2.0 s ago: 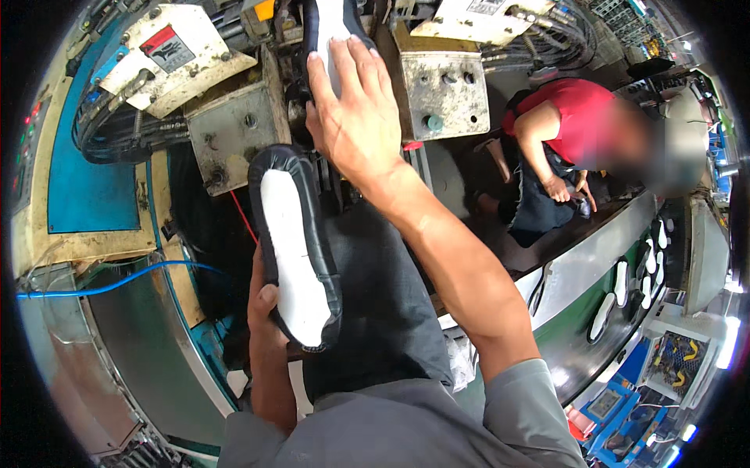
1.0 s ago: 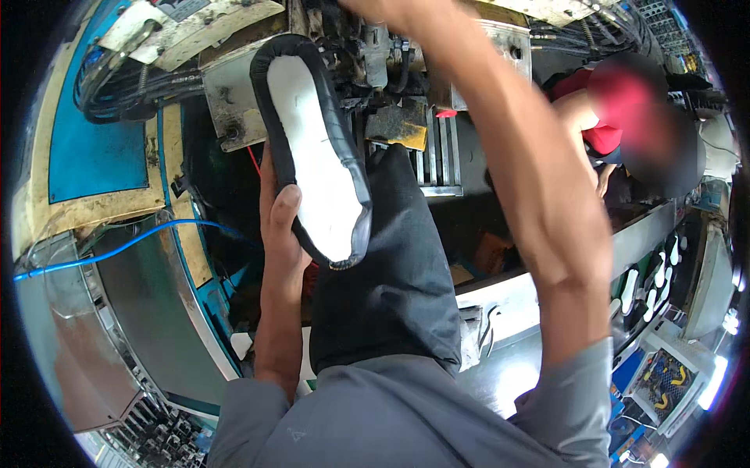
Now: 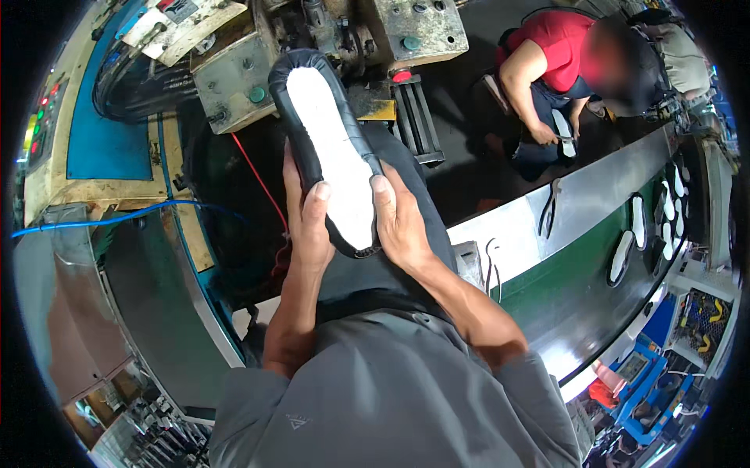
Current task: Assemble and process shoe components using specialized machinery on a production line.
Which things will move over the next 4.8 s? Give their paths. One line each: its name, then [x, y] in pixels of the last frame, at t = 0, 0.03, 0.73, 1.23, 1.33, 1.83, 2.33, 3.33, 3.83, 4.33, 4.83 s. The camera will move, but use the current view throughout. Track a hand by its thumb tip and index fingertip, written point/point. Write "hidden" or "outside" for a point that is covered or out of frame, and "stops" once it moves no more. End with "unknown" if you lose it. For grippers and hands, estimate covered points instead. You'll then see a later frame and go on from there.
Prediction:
black shoe with white insole: [329, 154] [329, 155] [285, 199] [128, 253] [132, 239] hidden hidden hidden hidden hidden hidden
black shoe with white insole: hidden hidden hidden hidden outside outside outside outside outside [401, 33] [233, 240]
black adjustment knob: hidden hidden hidden hidden hidden hidden [153, 98] [160, 75] [145, 78] hidden hidden
left hand: [315, 186]/[300, 138] [316, 183]/[299, 137] [281, 221]/[278, 184] [164, 254]/[152, 244] [163, 239]/[158, 229] [154, 79]/[138, 76] [163, 94]/[162, 75] [162, 89]/[166, 78] outside [357, 73]/[342, 37] [268, 239]/[296, 214]
right hand: [363, 186]/[370, 154] [367, 181]/[369, 155] [327, 239]/[332, 197] [396, 207]/[394, 197] [385, 198]/[386, 181] [373, 181]/[383, 146] [374, 169]/[388, 135] [308, 52]/[325, 34] [388, 144]/[386, 132] outside [340, 138]/[340, 127]

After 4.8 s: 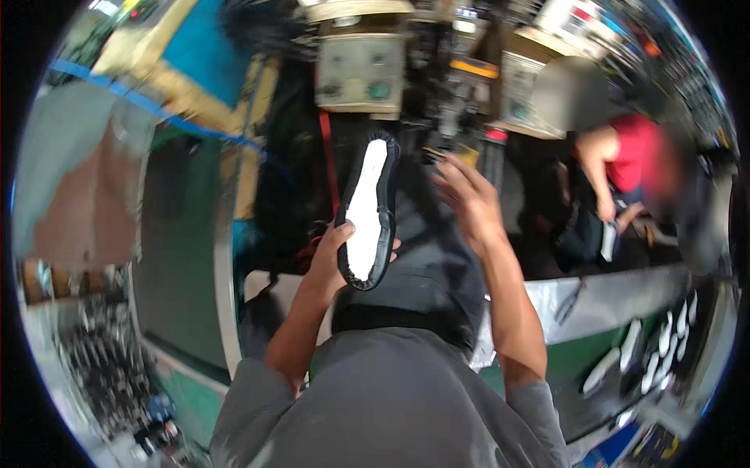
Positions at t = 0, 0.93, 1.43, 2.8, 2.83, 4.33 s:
black shoe with white insole: [601, 370] [601, 370] [601, 370] [532, 315] [532, 305] [450, 275]
left hand: [347, 223]/[376, 214] [460, 215]/[468, 207] [474, 226]/[480, 225] [535, 321]/[543, 298] [538, 313]/[545, 290] [482, 236]/[490, 219]
right hand: [451, 169]/[447, 158] [494, 407]/[491, 408] [478, 432]/[473, 436] [541, 336]/[542, 331] [541, 325]/[542, 320] [483, 252]/[502, 232]

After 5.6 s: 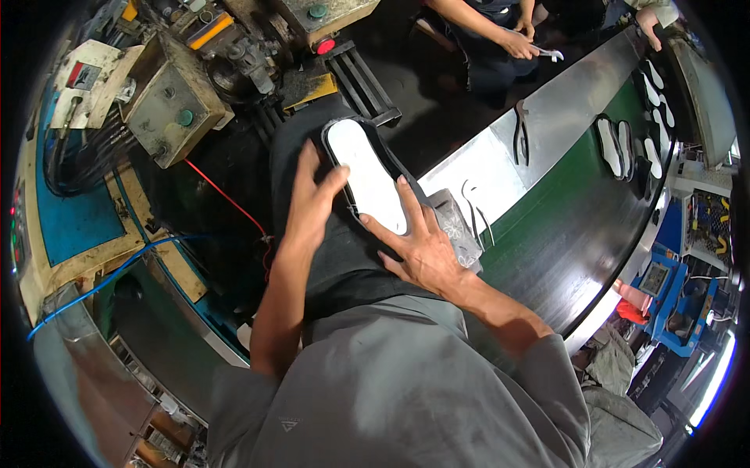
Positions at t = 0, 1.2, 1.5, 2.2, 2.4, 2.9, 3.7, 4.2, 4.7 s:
black shoe with white insole: [367, 178] [254, 67] outside outside outside outside outside outside outside
left hand: [343, 169]/[326, 144] [282, 146]/[265, 130] [288, 142]/[273, 128] [284, 145]/[270, 132] [283, 146]/[269, 134] [282, 148]/[269, 134] [280, 149]/[268, 133] [281, 149]/[268, 134] [269, 151]/[259, 142]
right hand: [388, 257]/[363, 219] [316, 162]/[266, 117] [214, 47]/[179, 17] [201, 50]/[174, 21] [198, 45]/[175, 16] [187, 32]/[169, 14] outside [265, 81]/[257, 52] [296, 138]/[307, 126]

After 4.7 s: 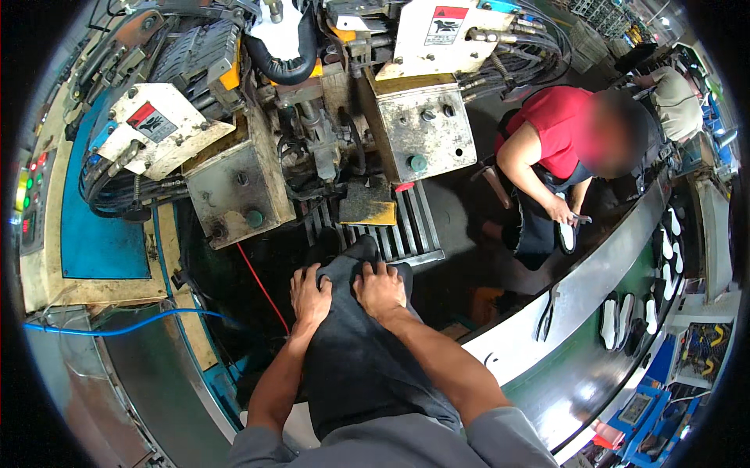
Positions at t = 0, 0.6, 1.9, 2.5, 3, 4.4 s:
black shoe with white insole: [281, 35] [281, 35] [281, 35] [281, 35] [281, 35] [353, 280]
left hand: [326, 279]/[317, 265] [326, 279]/[319, 266] [332, 278]/[326, 264] [328, 274]/[319, 263] [302, 251]/[300, 246] [356, 305]/[348, 260]
right hand: [357, 279]/[368, 267] [346, 281]/[356, 275] [353, 279]/[362, 273] [363, 273]/[372, 266] [365, 274]/[374, 268] [385, 293]/[383, 242]

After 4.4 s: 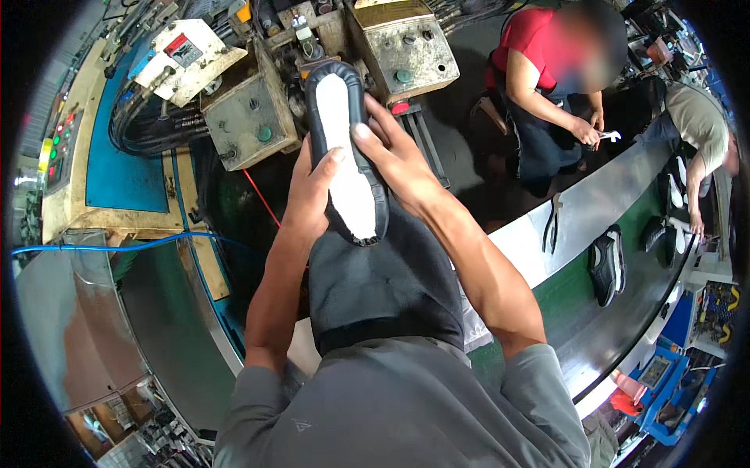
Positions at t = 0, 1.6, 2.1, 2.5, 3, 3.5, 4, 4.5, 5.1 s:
black shoe with white insole: [346, 154] [197, 293] hidden hidden hidden hidden hidden hidden hidden
black shoe with white insole: [601, 269] [601, 269] [601, 269] [601, 269] [594, 287] [535, 280] [398, 253] [406, 244] [404, 241]
left hand: [341, 149]/[338, 126] [210, 294]/[189, 291] [259, 221]/[259, 210] [295, 198]/[296, 189] [356, 193]/[357, 184] [498, 209]/[506, 220] [374, 202]/[379, 183] [375, 190]/[369, 194] [373, 193]/[373, 189]
right hand: [362, 128]/[367, 111] [388, 232]/[387, 225] [512, 293]/[516, 289] [576, 324]/[587, 326] [563, 309]/[572, 306] [501, 324]/[527, 304] [402, 279]/[425, 246] [415, 298]/[392, 266] [415, 297]/[391, 270]

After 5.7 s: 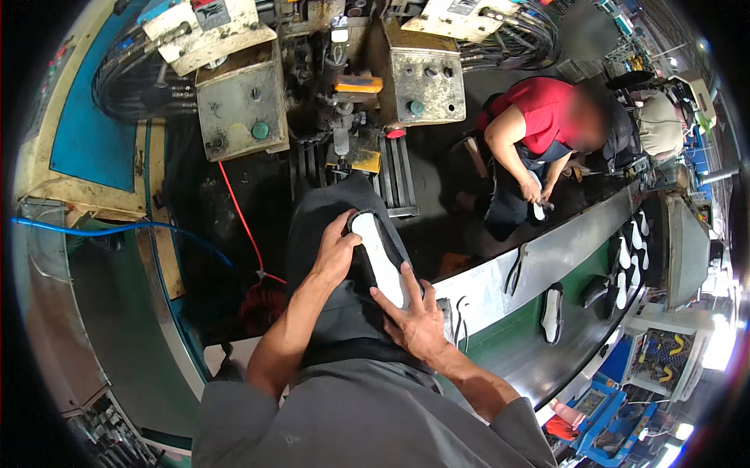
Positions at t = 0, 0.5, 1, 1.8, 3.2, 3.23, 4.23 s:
black shoe with white insole: [380, 260] [366, 248] [359, 102] [343, 22] outside stops
black adjustment knob: hidden hidden hidden [155, 106] [155, 106] [155, 106] [142, 120]
left hand: [359, 236]/[360, 212] [342, 203]/[344, 190] [322, 192]/[312, 168] [329, 209]/[322, 192] [221, 149]/[214, 135] [199, 129]/[188, 114] [158, 98]/[161, 83]
right hand: [389, 324]/[370, 294] [381, 311]/[359, 283] [373, 200]/[356, 142] [333, 77]/[332, 31] [346, 155]/[357, 128] [349, 180]/[361, 158] [346, 204]/[355, 204]

